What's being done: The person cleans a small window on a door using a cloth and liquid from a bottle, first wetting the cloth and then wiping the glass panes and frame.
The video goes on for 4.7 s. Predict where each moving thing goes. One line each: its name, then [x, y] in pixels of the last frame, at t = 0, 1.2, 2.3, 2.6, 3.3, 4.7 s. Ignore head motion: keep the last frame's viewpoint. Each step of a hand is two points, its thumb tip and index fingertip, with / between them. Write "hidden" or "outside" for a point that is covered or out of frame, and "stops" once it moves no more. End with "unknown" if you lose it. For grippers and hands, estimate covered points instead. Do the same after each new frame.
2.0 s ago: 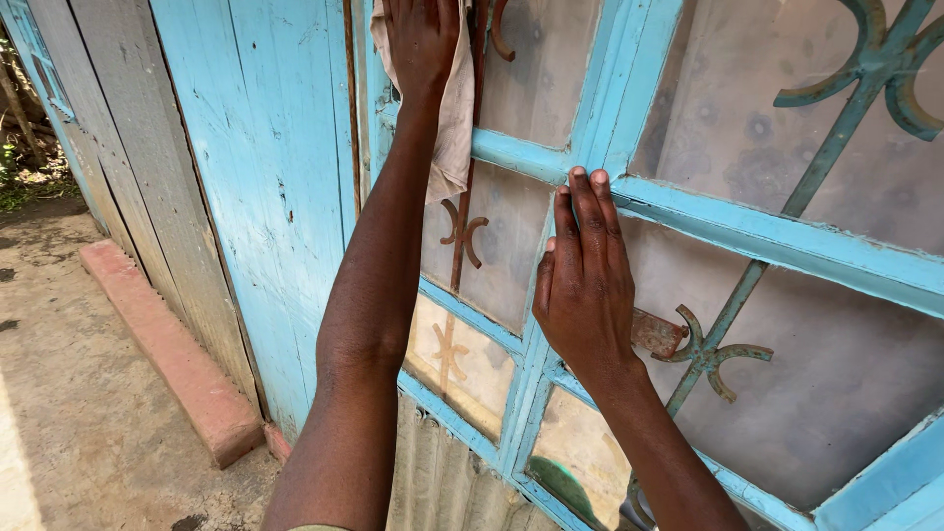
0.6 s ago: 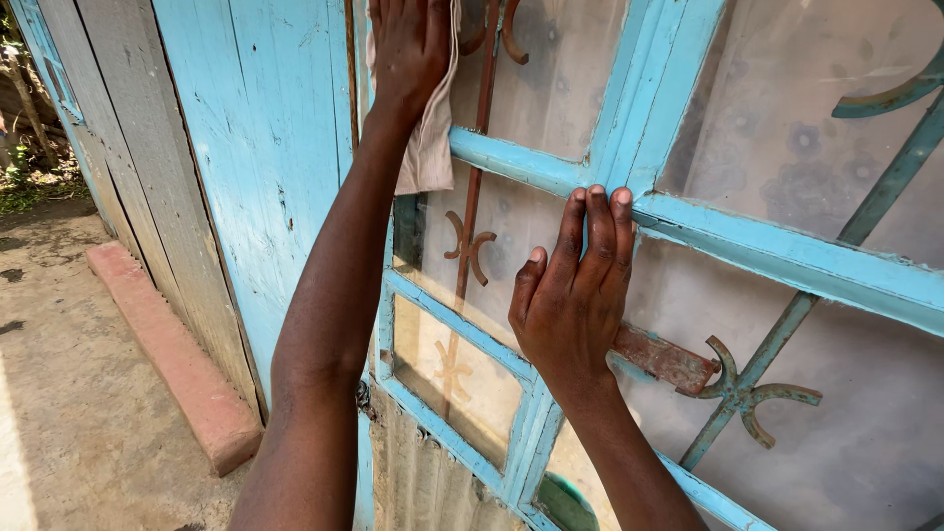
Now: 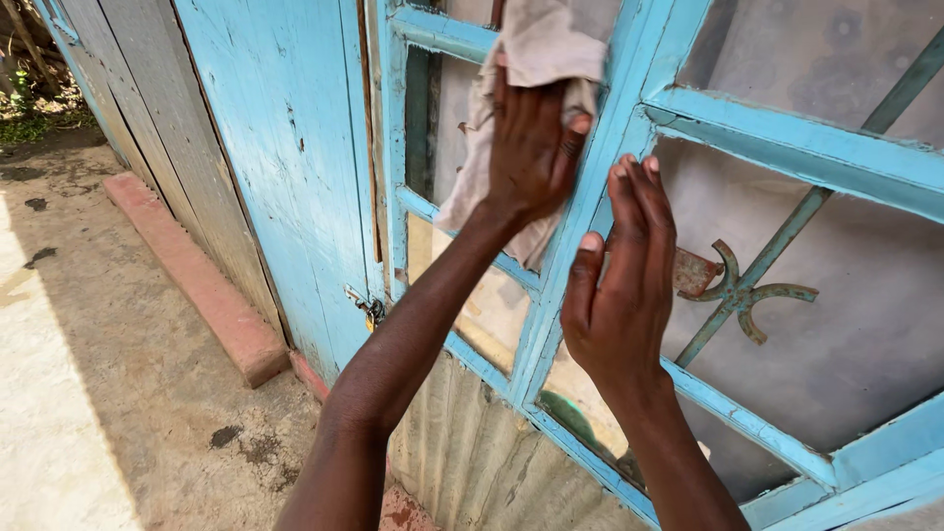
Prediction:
pale grey cloth: [524, 96] [445, 267] [411, 276] [415, 298] [523, 385] outside
left hand: [566, 114]/[551, 55] [462, 268]/[435, 253] [436, 282]/[409, 270] [431, 283]/[406, 286] [544, 413]/[516, 379] outside
right hand: [597, 234]/[620, 175] [593, 398]/[594, 365] [565, 415]/[564, 388] [584, 440]/[589, 410] [663, 516]/[670, 480] outside

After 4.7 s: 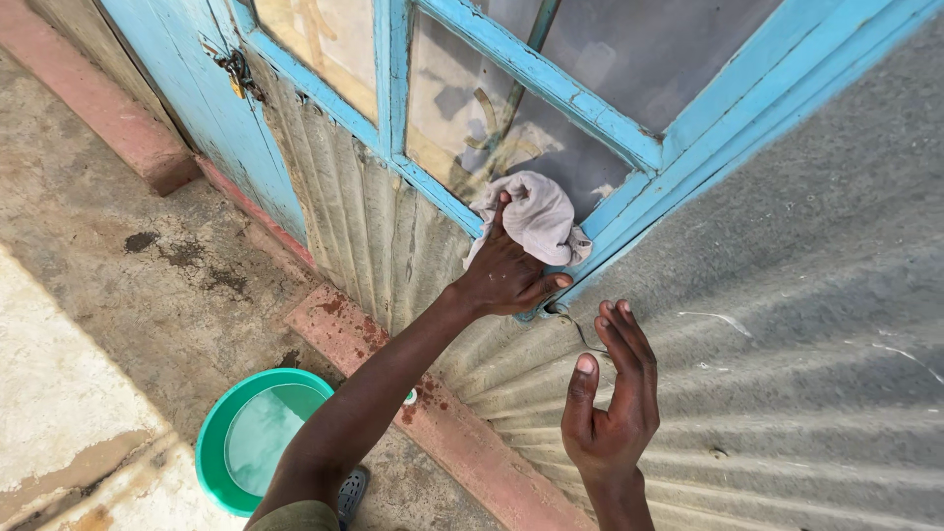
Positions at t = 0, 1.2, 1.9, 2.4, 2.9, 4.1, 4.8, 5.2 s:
pale grey cloth: [534, 218] [367, 182] [232, 311] [191, 422] [263, 426] [276, 451] [255, 459] [250, 462]
left hand: [569, 282]/[574, 237] [406, 209]/[385, 175] [222, 300]/[236, 300] [190, 437]/[194, 426] [272, 451]/[248, 434] [266, 476]/[269, 456] [242, 492]/[241, 457] [250, 473]/[231, 444]
right hand: [589, 355]/[602, 322] [450, 303]/[463, 270] [321, 345]/[336, 328] [266, 442]/[273, 428] [308, 425]/[313, 411] [284, 425]/[276, 436] [255, 445]/[254, 456] [255, 458]/[249, 464]

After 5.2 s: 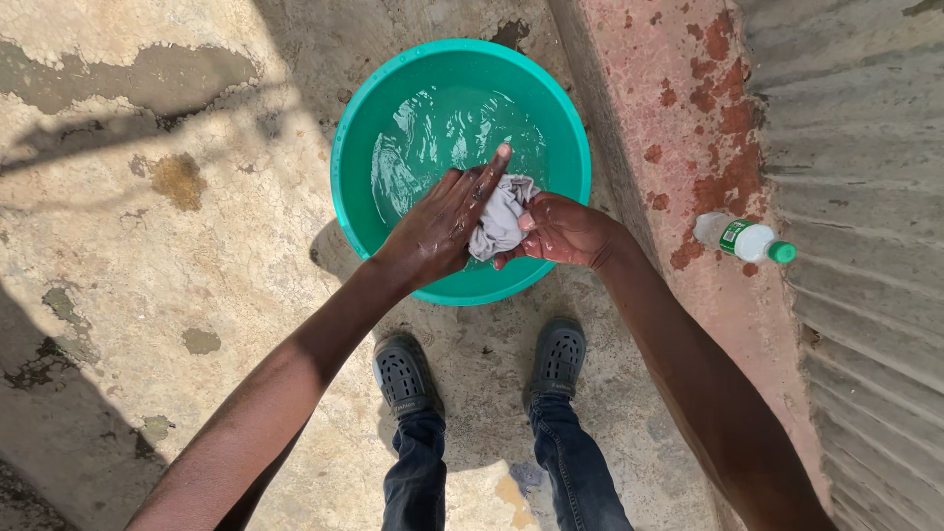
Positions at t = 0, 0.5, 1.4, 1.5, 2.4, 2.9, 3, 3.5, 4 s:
pale grey cloth: [501, 215] [478, 223] [515, 218] [528, 217] [487, 315] hidden hidden hidden hidden
small Sprite bottle with green cap: [742, 239] [742, 239] [742, 239] [742, 239] [783, 253] hidden hidden hidden hidden
left hand: [479, 233]/[503, 151] [464, 213]/[468, 197] [509, 238]/[497, 205] [521, 242]/[505, 214] [475, 341]/[436, 229] unknown
right hand: [518, 213]/[489, 215] [477, 259]/[493, 245] [522, 247]/[532, 172] [547, 261]/[582, 181] [851, 296]/[896, 255] unknown

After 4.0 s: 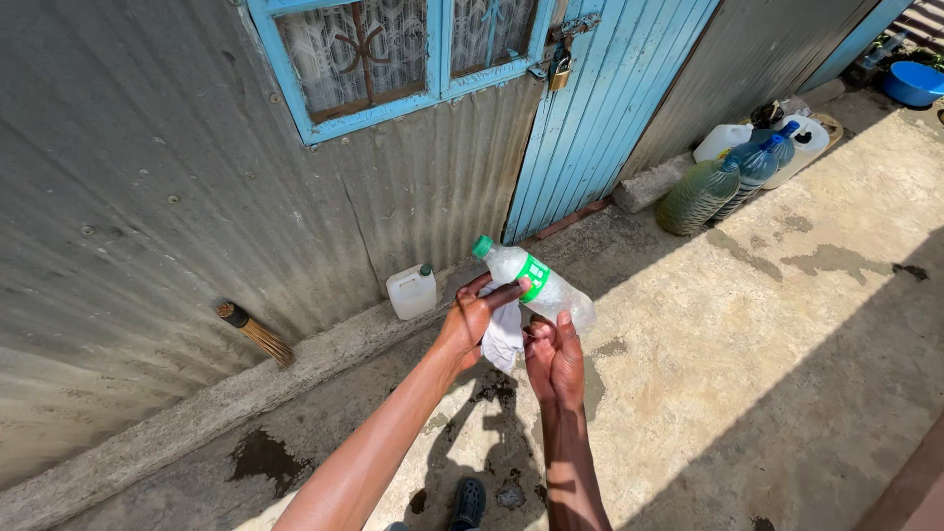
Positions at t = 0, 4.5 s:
pale grey cloth: [501, 332] [336, 163]
small Sprite bottle with green cap: [534, 283] [515, 22]
left hand: [526, 288]/[528, 275] [332, 165]/[324, 136]
right hand: [567, 313]/[554, 305] outside

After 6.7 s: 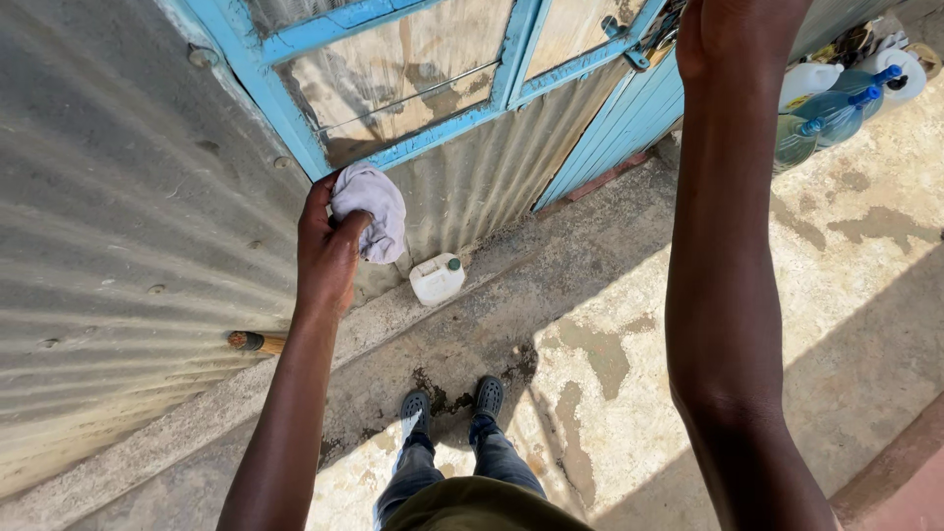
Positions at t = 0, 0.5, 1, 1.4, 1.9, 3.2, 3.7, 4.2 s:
pale grey cloth: [370, 211] [374, 271] [443, 324] [469, 312] [479, 308] outside outside [667, 74]
small Sprite bottle with green cap: hidden [518, 203] [510, 300] [492, 318] [632, 314] stops
left hand: [368, 216]/[353, 171] [370, 281]/[363, 243] [440, 329]/[435, 303] [469, 313]/[463, 298] [475, 309]/[468, 298] [639, 132]/[646, 98] outside outside

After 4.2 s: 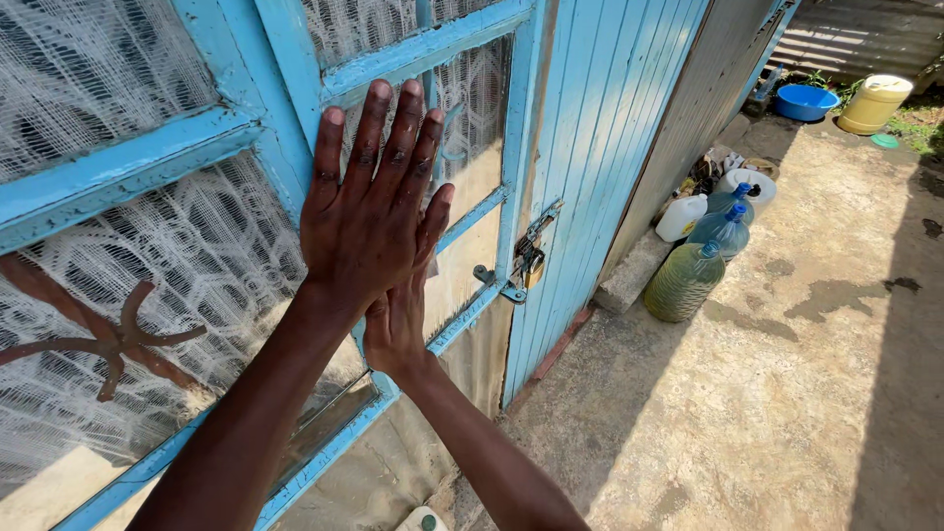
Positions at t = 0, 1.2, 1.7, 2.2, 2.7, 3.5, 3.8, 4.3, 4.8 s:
pale grey cloth: [429, 265] [440, 284] [474, 317] [454, 301] outside outside outside outside outside
left hand: [446, 178]/[431, 102] [430, 187]/[434, 147] [400, 191]/[396, 145] [397, 176]/[342, 89] [383, 206]/[293, 78] outside outside outside outside
right hand: [380, 281]/[399, 214] [434, 314]/[455, 277] [455, 335]/[477, 317] [461, 318]/[478, 284] outside outside outside outside [499, 25]/outside

